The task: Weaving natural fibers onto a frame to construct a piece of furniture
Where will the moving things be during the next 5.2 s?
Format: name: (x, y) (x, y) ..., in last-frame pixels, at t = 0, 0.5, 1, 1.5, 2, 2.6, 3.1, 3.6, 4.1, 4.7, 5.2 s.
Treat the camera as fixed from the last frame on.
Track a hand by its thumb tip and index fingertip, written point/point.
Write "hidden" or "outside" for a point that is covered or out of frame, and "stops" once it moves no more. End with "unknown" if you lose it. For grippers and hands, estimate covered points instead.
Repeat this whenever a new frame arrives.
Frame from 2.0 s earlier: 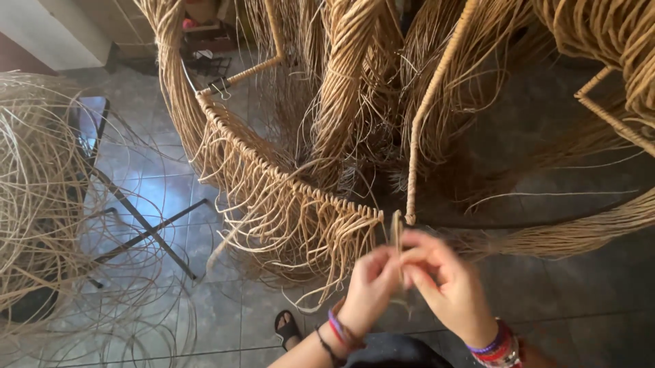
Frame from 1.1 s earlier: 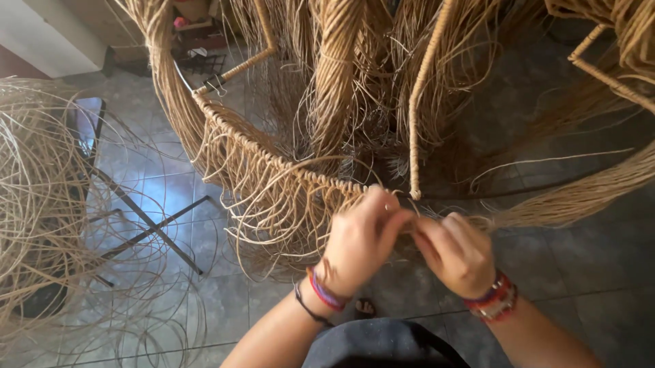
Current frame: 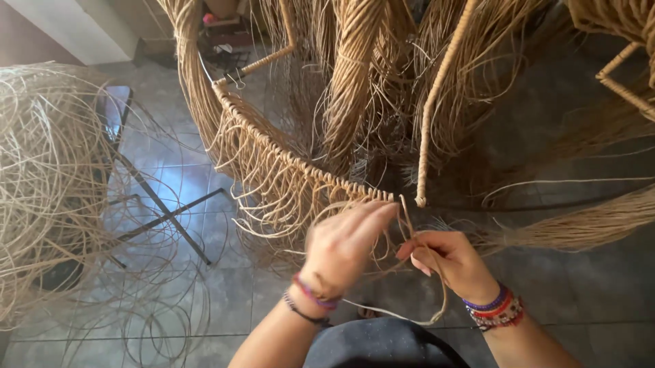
tan fiber strand: (432, 261) (419, 246) (414, 243) (414, 246) (406, 243) (345, 131) (341, 111) (409, 220) (396, 244) (358, 254) (334, 260)
round metal frame hung with fiber bundles: (350, 125) (350, 125) (350, 125) (350, 125) (350, 125) (350, 125) (350, 125) (350, 125) (350, 125) (338, 123) (339, 114)
left hand: (377, 226)/(388, 205) (313, 213)/(335, 197) (323, 210)/(332, 189) (373, 226)/(392, 204) (395, 264)/(413, 236) (365, 148)/(373, 178) (347, 121)/(358, 149) (353, 176)/(369, 205) (380, 258)/(382, 283) (353, 244)/(345, 256) (356, 267)/(362, 253)
right hand: (413, 248)/(400, 256) (417, 251)/(402, 256) (408, 252)/(396, 257) (407, 251)/(396, 256) (411, 250)/(405, 254) (409, 238)/(409, 237) (412, 245)/(398, 246) (414, 245)/(401, 250) (428, 249)/(421, 235) (406, 209)/(396, 189) (413, 212)/(410, 189)

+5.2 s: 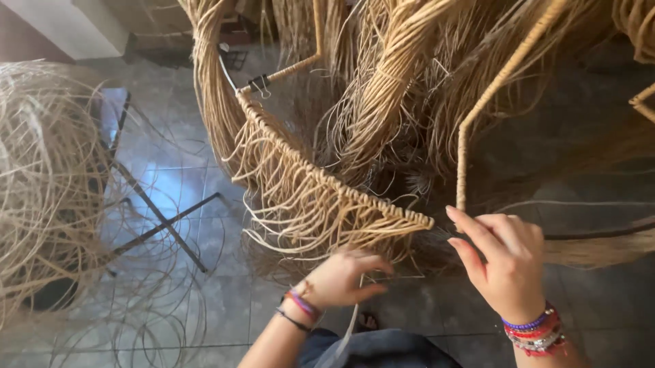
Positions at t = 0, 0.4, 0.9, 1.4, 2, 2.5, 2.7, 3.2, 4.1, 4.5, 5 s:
round metal frame hung with fiber bundles: (379, 133) (357, 118) (305, 98) (300, 58) (278, 50) (281, 52) (285, 55) (291, 59) (302, 70) (305, 73) (305, 74)
left hand: (385, 289)/(390, 273) (309, 234)/(316, 235) (233, 142)/(239, 139) (244, 103)/(245, 85) (245, 108)/(243, 96) (244, 105)/(243, 97) (245, 106)/(244, 98) (246, 107)/(243, 98) (256, 120)/(255, 114) stops
right hand: (453, 235)/(449, 211) (438, 229)/(448, 209) (332, 231)/(349, 208) (289, 205)/(293, 179) (260, 172)/(265, 152) (223, 166)/(251, 134) (222, 164)/(254, 133) (227, 169)/(260, 140) (230, 179)/(265, 154) stops

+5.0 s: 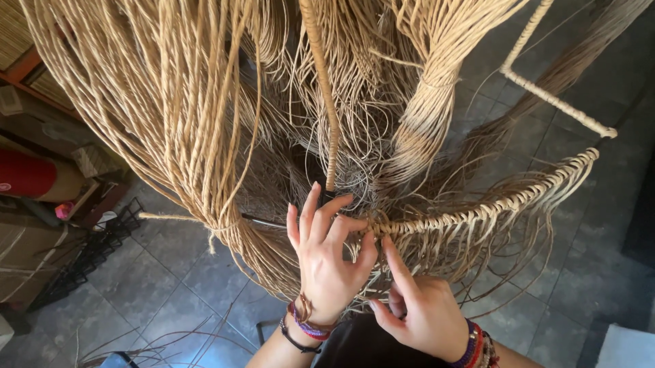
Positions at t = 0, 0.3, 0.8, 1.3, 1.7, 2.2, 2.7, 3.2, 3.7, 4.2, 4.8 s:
left hand: (369, 234)/(365, 228) (369, 233)/(365, 229) (368, 234)/(365, 229) (367, 234)/(363, 230) (367, 234)/(364, 230) (367, 233)/(363, 228) (368, 233)/(364, 228) (367, 234)/(363, 229) (366, 235)/(363, 230) (414, 226)/(406, 226) (408, 229)/(405, 227)
right hand: (372, 303)/(385, 244) (372, 301)/(384, 242) (375, 301)/(392, 240) (386, 299)/(408, 238) (395, 297)/(411, 235) (403, 298)/(411, 235) (380, 304)/(383, 240) (385, 304)/(394, 240) (397, 301)/(411, 235) (404, 303)/(410, 237) (417, 298)/(423, 237)

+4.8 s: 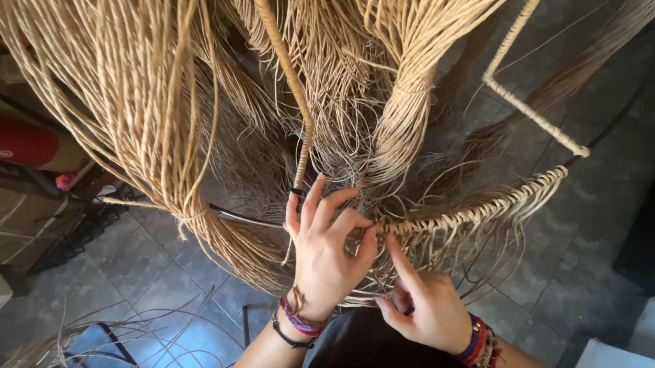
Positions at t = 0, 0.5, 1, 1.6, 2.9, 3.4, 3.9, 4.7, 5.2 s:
left hand: (370, 230)/(368, 229) (371, 230)/(368, 230) (370, 230)/(367, 229) (413, 224)/(413, 222) (413, 224)/(416, 221) (470, 213)/(466, 209) (465, 213)/(463, 209) (460, 215)/(460, 209) (499, 195)/(497, 194)
right hand: (379, 298)/(389, 239) (389, 297)/(406, 240) (397, 294)/(415, 235) (424, 291)/(432, 233) (457, 289)/(463, 226) (465, 287)/(468, 226) (480, 279)/(486, 218) (493, 272)/(503, 209) (496, 268)/(507, 205)

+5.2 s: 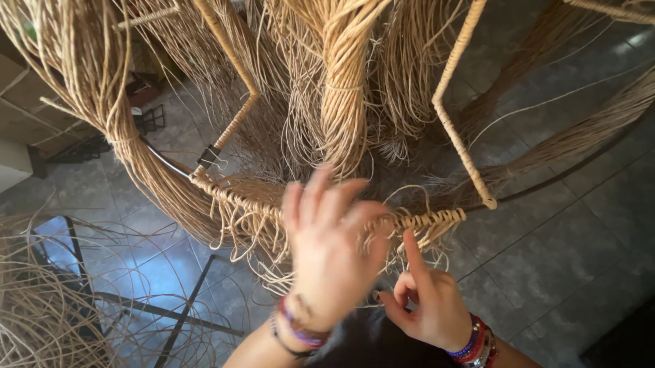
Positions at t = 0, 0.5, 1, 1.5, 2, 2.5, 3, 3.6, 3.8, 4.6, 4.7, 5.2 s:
round metal frame hung with fiber bundles: (343, 143) (343, 141) (342, 142) (343, 143) (178, 254) stops
left hand: (381, 216)/(381, 215) (407, 217)/(406, 217) (402, 217)/(402, 215) (401, 219)/(402, 217) (341, 249)/(350, 239) outside outside outside outside outside outside outside
right hand: (381, 290)/(408, 234) (394, 285)/(422, 227) (405, 283)/(433, 227) (421, 277)/(458, 220) (367, 302)/(357, 262) outside outside outside outside outside outside outside

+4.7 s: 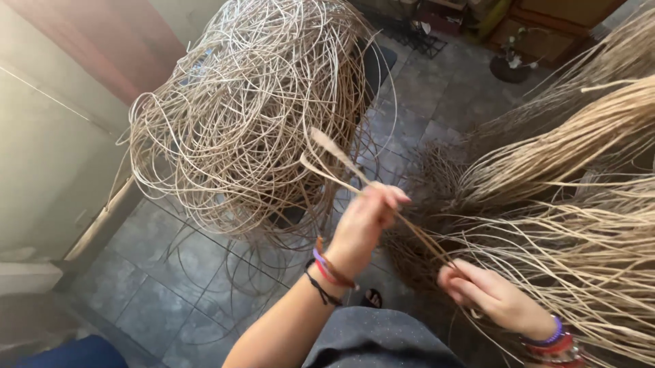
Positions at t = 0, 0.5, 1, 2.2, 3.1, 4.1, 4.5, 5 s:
tan fiber strand: (420, 235) (392, 197) (398, 235) (417, 223) (392, 224) (439, 306) outside outside
left hand: (390, 196)/(396, 210) (407, 205)/(416, 227) (371, 179)/(394, 174) (350, 167)/(363, 161) (349, 169)/(376, 176) (425, 212)/(444, 226) outside outside
right hand: (451, 279)/(448, 289) (437, 238)/(418, 221) (409, 247)/(408, 265) (439, 225)/(425, 231) (415, 235)/(401, 243) outside outside outside

